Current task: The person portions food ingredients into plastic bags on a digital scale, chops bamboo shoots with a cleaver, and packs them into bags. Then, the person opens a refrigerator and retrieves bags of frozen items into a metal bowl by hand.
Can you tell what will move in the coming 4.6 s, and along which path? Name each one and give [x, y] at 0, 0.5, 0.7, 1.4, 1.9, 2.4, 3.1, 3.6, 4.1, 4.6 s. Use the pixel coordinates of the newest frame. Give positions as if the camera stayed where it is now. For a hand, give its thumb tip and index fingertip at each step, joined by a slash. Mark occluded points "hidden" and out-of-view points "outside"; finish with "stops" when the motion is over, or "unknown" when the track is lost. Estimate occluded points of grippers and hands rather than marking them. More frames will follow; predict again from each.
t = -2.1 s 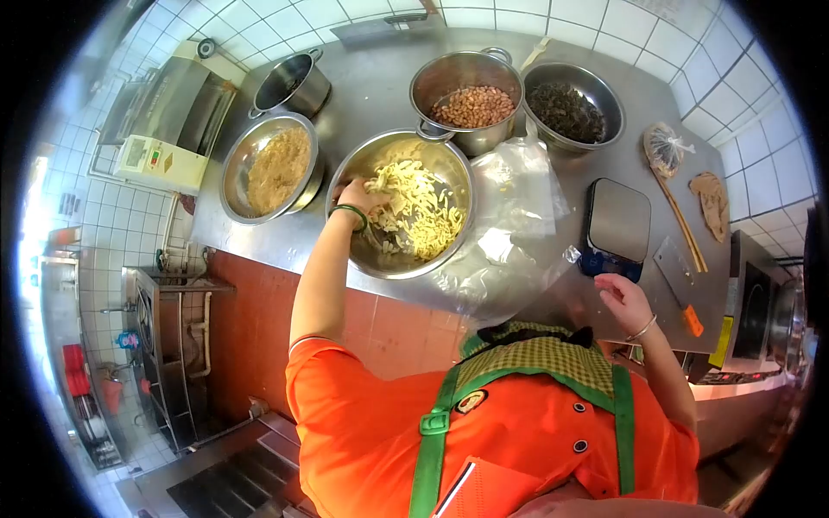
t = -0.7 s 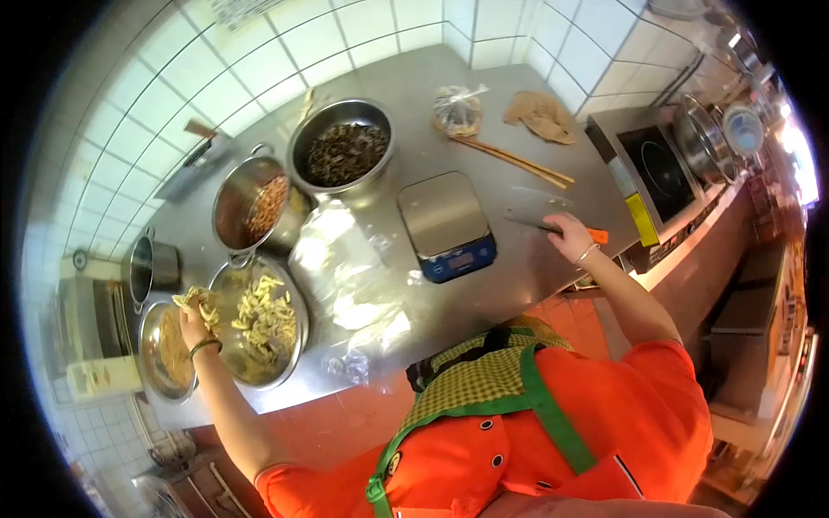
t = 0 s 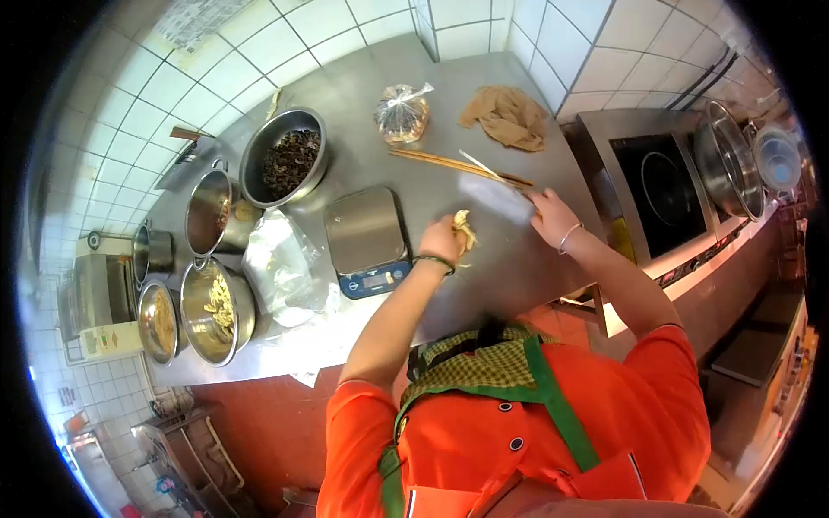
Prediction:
cleaver with orange handle: [494, 175] [500, 204] [498, 209] [501, 207] [494, 205] [485, 209] [477, 215] [475, 218] [473, 216] [468, 229]
handful of bamboo shoots: [461, 232] [474, 227] [478, 226] [477, 223] [474, 226] [470, 230] [474, 222] stops
left hand: [461, 230]/[451, 223] [472, 239]/[451, 202] [477, 235]/[470, 208] [484, 230]/[479, 220] [477, 232]/[476, 221] [472, 239]/[464, 217] [464, 246]/[458, 230] [461, 247]/[456, 230] [462, 248]/[458, 233] [462, 256]/[458, 241]
right hand: [535, 218]/[528, 198] [531, 236]/[529, 225] [521, 241]/[522, 230] [521, 236]/[523, 222] [516, 241]/[516, 225] [511, 243]/[507, 231] [509, 253]/[507, 239] [503, 259]/[505, 239] [505, 255]/[501, 240] [499, 267]/[497, 251]

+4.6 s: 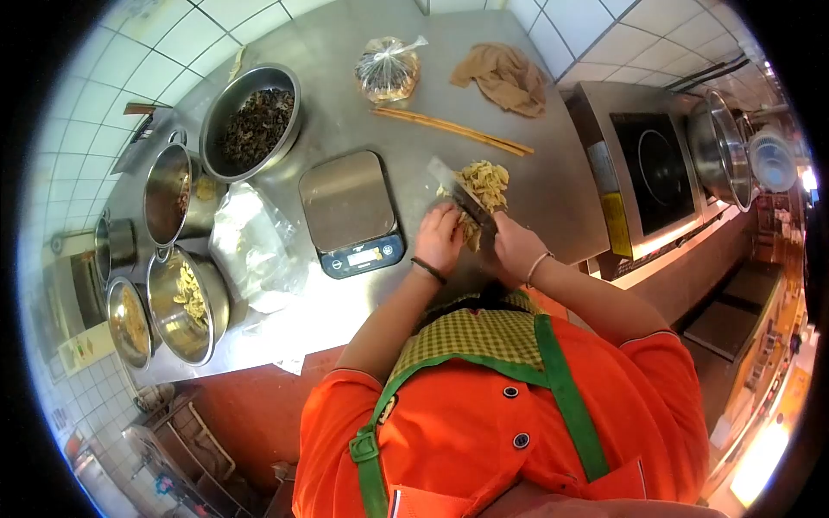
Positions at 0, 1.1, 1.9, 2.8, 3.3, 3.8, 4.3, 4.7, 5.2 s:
cleaver with orange handle: [466, 199] [464, 209] [457, 230] [455, 243] [452, 243] [483, 222] [528, 199] [518, 208] [518, 208]
clear plastic bag: [277, 330] [277, 330] [277, 330] [277, 330] [277, 330] [277, 330] [284, 333] [286, 322] [329, 313]
left hand: [460, 229]/[456, 213] [450, 240]/[449, 227] [446, 250]/[446, 240] [448, 260]/[451, 252] [445, 268]/[450, 253] [450, 252]/[448, 238] [282, 312]/[265, 308] [260, 317]/[254, 320] [293, 315]/[278, 300]
right hand: [501, 242]/[498, 224] [498, 251]/[495, 236] [496, 266]/[495, 253] [492, 276]/[491, 265] [489, 277]/[488, 267] [515, 264]/[515, 248] [540, 230]/[545, 218] [493, 230]/[494, 207] [335, 314]/[346, 311]

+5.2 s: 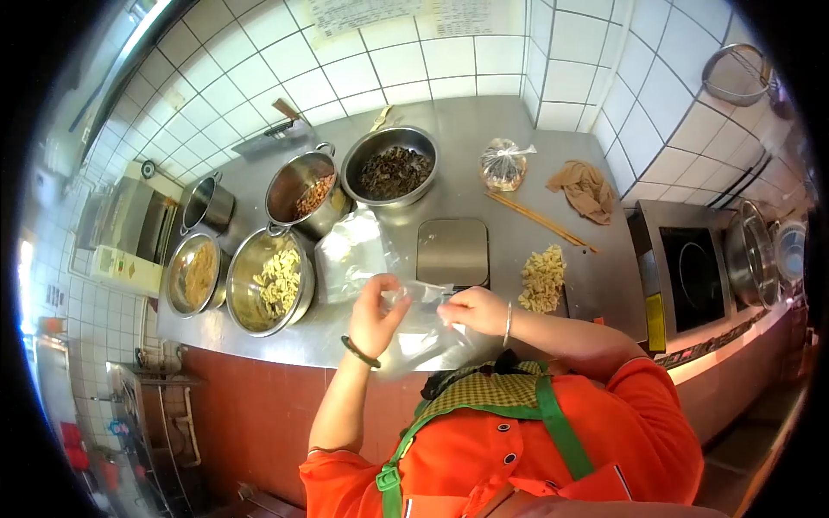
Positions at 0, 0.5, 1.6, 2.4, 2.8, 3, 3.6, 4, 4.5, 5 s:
clear plastic bag: [421, 324] [483, 307] [490, 278] [447, 255] [449, 248] [455, 247] [439, 211] [449, 205] stops
left hand: [406, 303]/[397, 288] [477, 298]/[470, 285] [435, 279]/[441, 257] [448, 263]/[456, 245] [433, 262]/[435, 246] [424, 267]/[430, 246] [405, 210]/[401, 188] [405, 217]/[402, 193] [405, 224]/[404, 200] [405, 228]/[405, 204]
right hand: [440, 312]/[445, 318] [493, 294]/[497, 295] [547, 258]/[550, 244] [482, 241]/[484, 232] [468, 244]/[462, 234] [488, 250]/[476, 229] [492, 310]/[481, 300] [481, 321]/[478, 316] [490, 314]/[477, 304] [491, 328]/[480, 321]

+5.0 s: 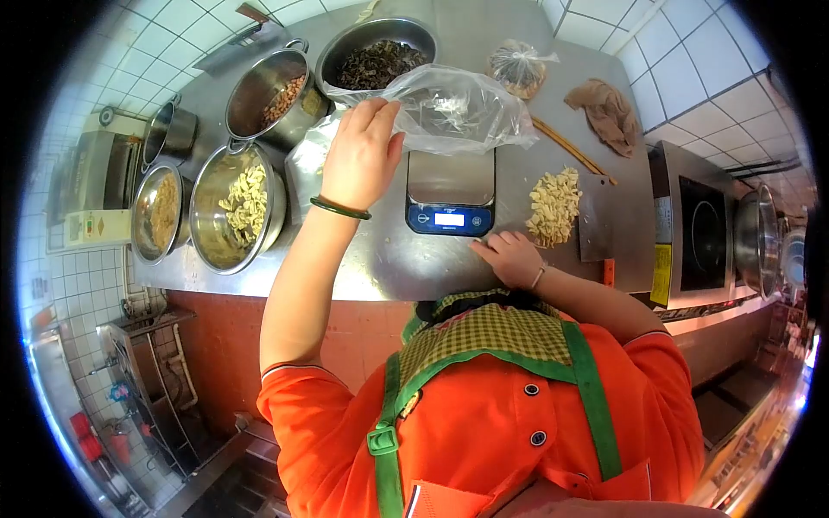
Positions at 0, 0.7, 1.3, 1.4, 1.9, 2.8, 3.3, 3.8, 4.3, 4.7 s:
cleaver with orange handle: [596, 231] [596, 231] [596, 231] [596, 231] [596, 231] [572, 244] [558, 208] [486, 168] [570, 188] [546, 224]
clear plastic bag: [453, 110] [454, 113] [453, 151] [452, 156] [458, 162] [436, 156] [436, 156] [436, 156] [449, 161] [450, 162]
handful of bamboo shoots: [554, 206] [554, 206] [554, 206] [554, 206] [554, 206] [560, 193] [510, 158] [452, 149] [455, 161] [455, 161]
left hand: [397, 135]/[399, 104] [398, 140]/[399, 107] [417, 157]/[412, 141] [413, 165]/[408, 148] [419, 163]/[421, 139] [579, 225]/[572, 195] [543, 185]/[531, 156] [453, 145]/[436, 146] [433, 165]/[418, 151] [438, 158]/[431, 153]
right hand: [495, 258]/[483, 249] [497, 241]/[481, 227] [497, 148]/[479, 119] [494, 151]/[473, 125] [549, 170]/[539, 149] [572, 286]/[587, 260] [573, 278]/[584, 234] [529, 211]/[517, 173] [597, 246]/[596, 209] [575, 258]/[565, 235]

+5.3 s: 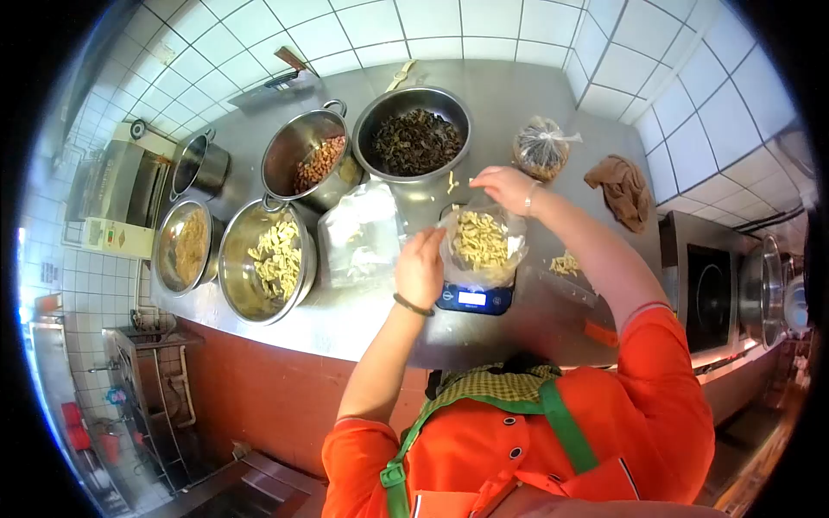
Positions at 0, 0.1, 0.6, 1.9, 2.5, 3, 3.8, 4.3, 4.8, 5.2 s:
left hand: [430, 251]/[442, 231] [431, 254]/[441, 233] [428, 247]/[433, 226] [446, 248]/[452, 221] [445, 247]/[450, 219] [429, 244]/[437, 212] [437, 256]/[450, 228] [464, 305]/[467, 297] [463, 313]/[481, 287] [270, 311]/[256, 296]
right hand: [488, 191]/[473, 187] [473, 193]/[453, 190] [549, 233]/[531, 228] [593, 290]/[602, 250] [565, 263]/[561, 258] [463, 233]/[466, 225] [516, 264]/[503, 241] [590, 353]/[593, 338] [607, 330]/[607, 309] [492, 322]/[478, 300]

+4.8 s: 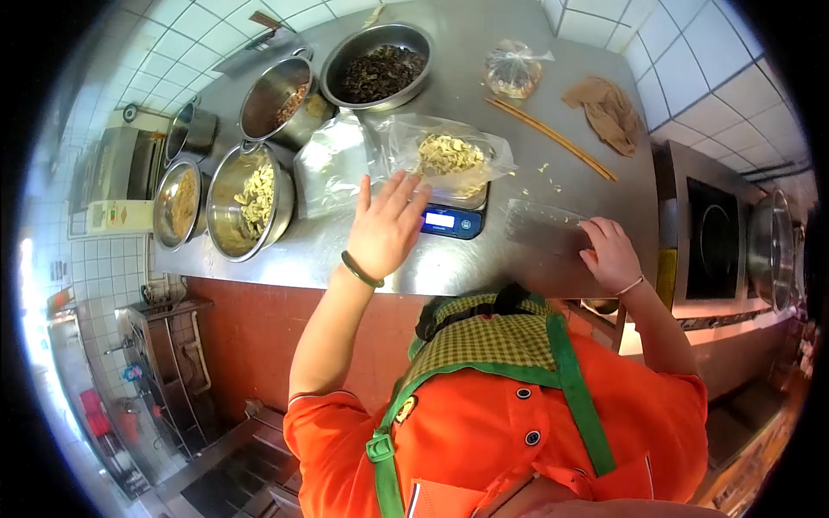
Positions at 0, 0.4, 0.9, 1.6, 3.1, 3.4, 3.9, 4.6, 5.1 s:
cleaver with orange handle: [549, 229] [549, 229] [549, 229] [549, 229] [549, 229] [551, 246] [609, 199] [569, 170] [566, 175]
handful of bamboo shoots: hidden hidden [248, 191] [239, 208] [566, 185] [567, 189] [566, 189] [568, 183] [570, 183]
left hand: [413, 221]/[426, 189] [244, 241]/[232, 229] [241, 249]/[238, 242] [238, 247]/[233, 242] [576, 200]/[569, 157] [571, 195]/[575, 169] [568, 195]/[567, 165] [561, 185]/[560, 180] [562, 185]/[562, 180]
right hand: [589, 251]/[587, 226] [425, 216]/[406, 191] [244, 198]/[254, 173] [239, 207]/[238, 200] [594, 232]/[591, 219] [585, 275]/[589, 262] [631, 238]/[632, 227] [610, 204]/[608, 198] [604, 206]/[604, 200]

